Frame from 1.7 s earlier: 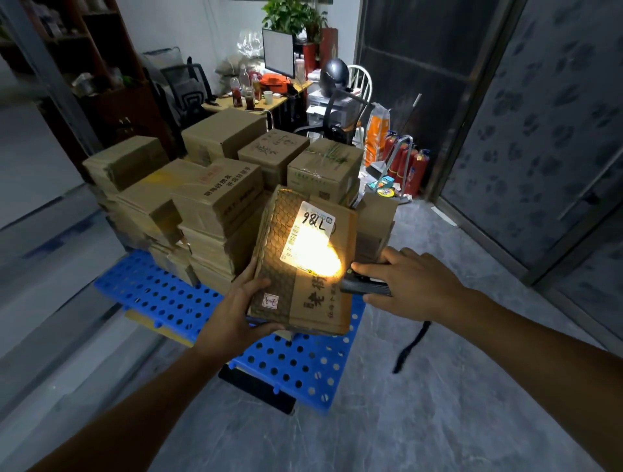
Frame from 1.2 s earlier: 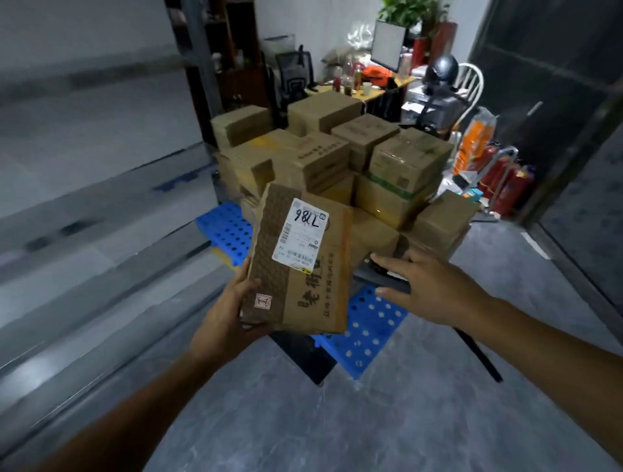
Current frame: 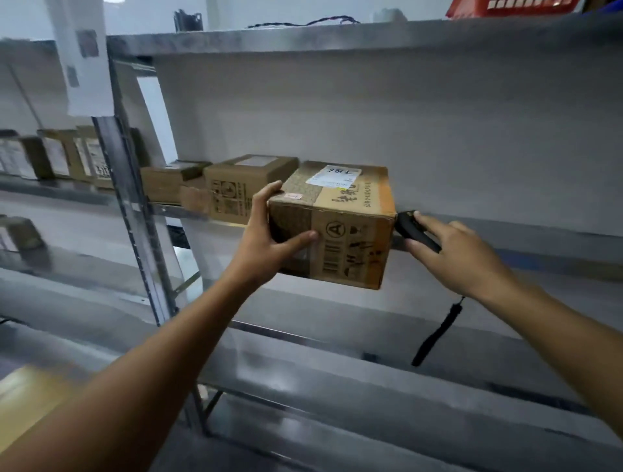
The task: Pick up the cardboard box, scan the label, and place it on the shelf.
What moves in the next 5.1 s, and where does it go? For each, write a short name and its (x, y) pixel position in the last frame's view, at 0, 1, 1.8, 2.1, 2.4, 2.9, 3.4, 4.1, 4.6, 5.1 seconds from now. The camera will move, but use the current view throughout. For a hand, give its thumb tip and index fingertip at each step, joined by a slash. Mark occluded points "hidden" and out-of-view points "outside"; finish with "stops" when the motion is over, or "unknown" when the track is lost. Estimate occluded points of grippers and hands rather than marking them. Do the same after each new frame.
black handheld barcode scanner: (417, 232) (532, 320) hidden hidden hidden hidden hidden hidden hidden outside
large printed cardboard box with orange edge: (333, 224) (328, 197) stops
left hand: (315, 236)/(282, 186) (451, 300)/(443, 259) unknown
right hand: (407, 238)/(415, 209) (519, 326)/(536, 302) unknown

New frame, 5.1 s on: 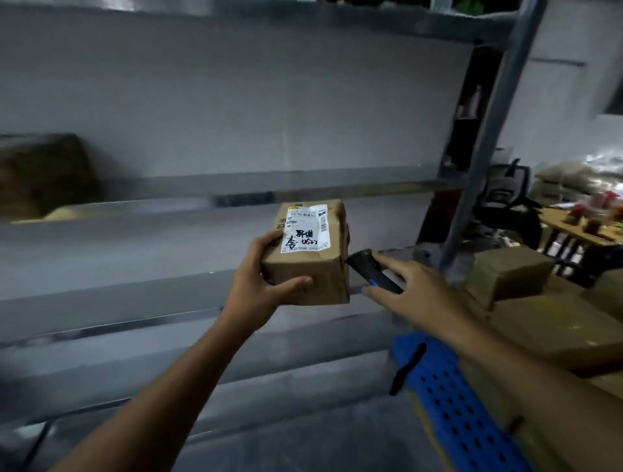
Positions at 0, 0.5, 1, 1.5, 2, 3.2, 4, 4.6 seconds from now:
black handheld barcode scanner: (375, 272) (150, 203) (149, 178) (225, 181) (486, 303) outside outside outside
small cardboard box with black printed characters: (309, 251) (66, 191) (85, 158) stops
left hand: (310, 280)/(282, 232) (87, 214)/(42, 175) (130, 187)/(98, 159) (179, 189)/(164, 160) (405, 304)/(408, 282) outside outside outside
right hand: (365, 286)/(372, 248) (137, 211)/(154, 188) (142, 184)/(147, 168) (217, 187)/(228, 166) (468, 307)/(505, 284) outside outside outside

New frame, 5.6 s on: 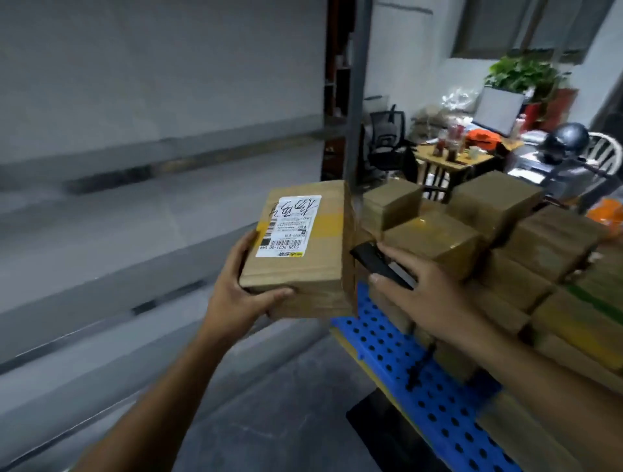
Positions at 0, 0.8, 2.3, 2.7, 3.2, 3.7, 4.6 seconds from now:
black handheld barcode scanner: (384, 267) (12, 171) (476, 290) (498, 300) (530, 326) (541, 357) (529, 309)
cardboard box with yellow tape: (302, 248) outside hidden hidden hidden hidden hidden
long cardboard box with yellow tape: (433, 243) (433, 243) (433, 243) (435, 246) (490, 258) (506, 290) (487, 288)
left hand: (293, 295)/(260, 229) outside (412, 280)/(437, 231) (420, 289)/(452, 254) (460, 292)/(456, 256) (491, 341)/(522, 284) (476, 326)/(464, 269)
right hand: (373, 274)/(378, 237) outside/(2, 159) (465, 291)/(487, 276) (491, 301)/(503, 287) (523, 324)/(539, 314) (529, 353)/(546, 348) (521, 314)/(525, 292)

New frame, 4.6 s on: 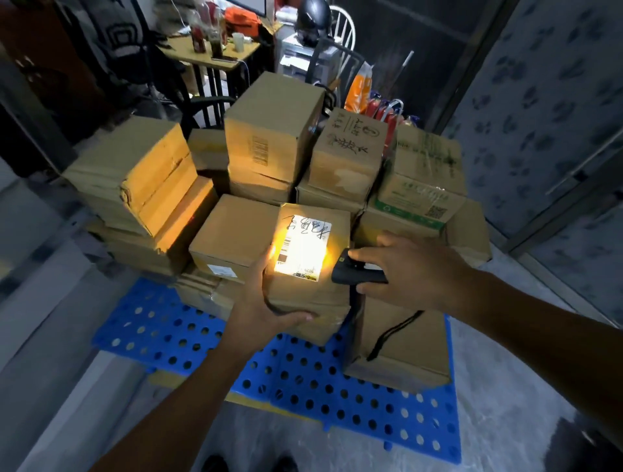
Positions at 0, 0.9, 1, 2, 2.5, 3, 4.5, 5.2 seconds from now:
black handheld barcode scanner: (358, 272) (319, 196) (211, 157) hidden (70, 234) (362, 284) (383, 290) (378, 272)
long cardboard box with yellow tape: (310, 261) (155, 200) outside hidden hidden hidden hidden hidden
cardboard box with two white labels: (234, 237) (234, 237) (234, 237) (234, 237) (234, 237) (241, 237) (323, 265) (315, 273)
left hand: (315, 319)/(275, 246) (159, 290)/(58, 179) outside unknown
right hand: (354, 286)/(346, 248) (313, 221)/(302, 150) (200, 184)/(190, 95) unknown

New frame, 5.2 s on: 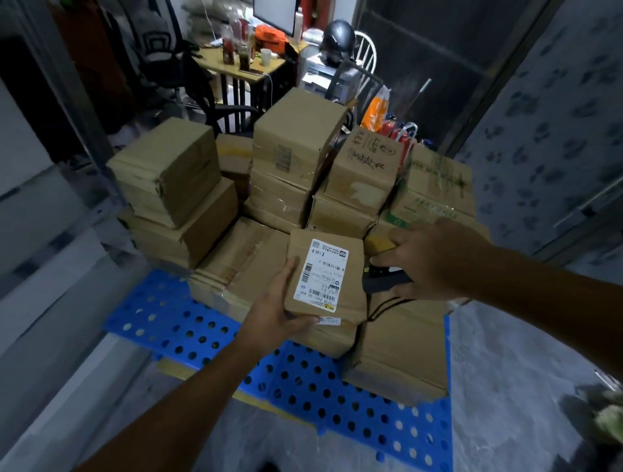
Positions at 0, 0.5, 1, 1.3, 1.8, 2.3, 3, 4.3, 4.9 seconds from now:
black handheld barcode scanner: (386, 278) (250, 195) outside hidden outside (302, 249) (390, 313) (405, 270) (227, 179)
cardboard box with two white labels: (326, 276) (67, 186) hidden hidden hidden hidden hidden hidden hidden
small narrow cardboard box: (165, 170) hidden hidden hidden hidden (168, 160) (333, 281) (332, 272) (115, 168)
left hand: (320, 319)/(294, 256) (82, 266)/outside unknown
right hand: (384, 286)/(366, 257) (235, 212)/(235, 165) unknown

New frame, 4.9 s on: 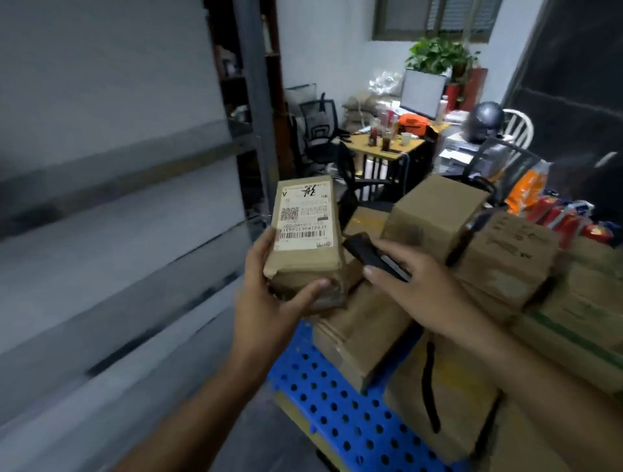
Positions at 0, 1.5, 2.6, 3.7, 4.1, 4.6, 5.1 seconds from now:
black handheld barcode scanner: (376, 258) (350, 274) (542, 417) (541, 392) (555, 387) (377, 274) (171, 152)
small narrow cardboard box: (306, 241) hidden hidden hidden hidden hidden outside
plain cardboard box with handwritten label: (325, 274) (325, 274) (466, 360) (470, 358) (461, 363) (303, 260) (78, 145)
left hand: (324, 282)/(274, 227) (294, 292)/(289, 264) (473, 395)/(446, 350) (470, 418)/(445, 345) (446, 407)/(436, 355) (298, 299)/(273, 264) (84, 155)/(12, 121)
right hand: (367, 266)/(369, 233) (339, 280)/(347, 278) (523, 416)/(536, 401) (535, 404)/(518, 356) (555, 397)/(530, 354) (368, 282)/(374, 251) (143, 133)/(149, 138)

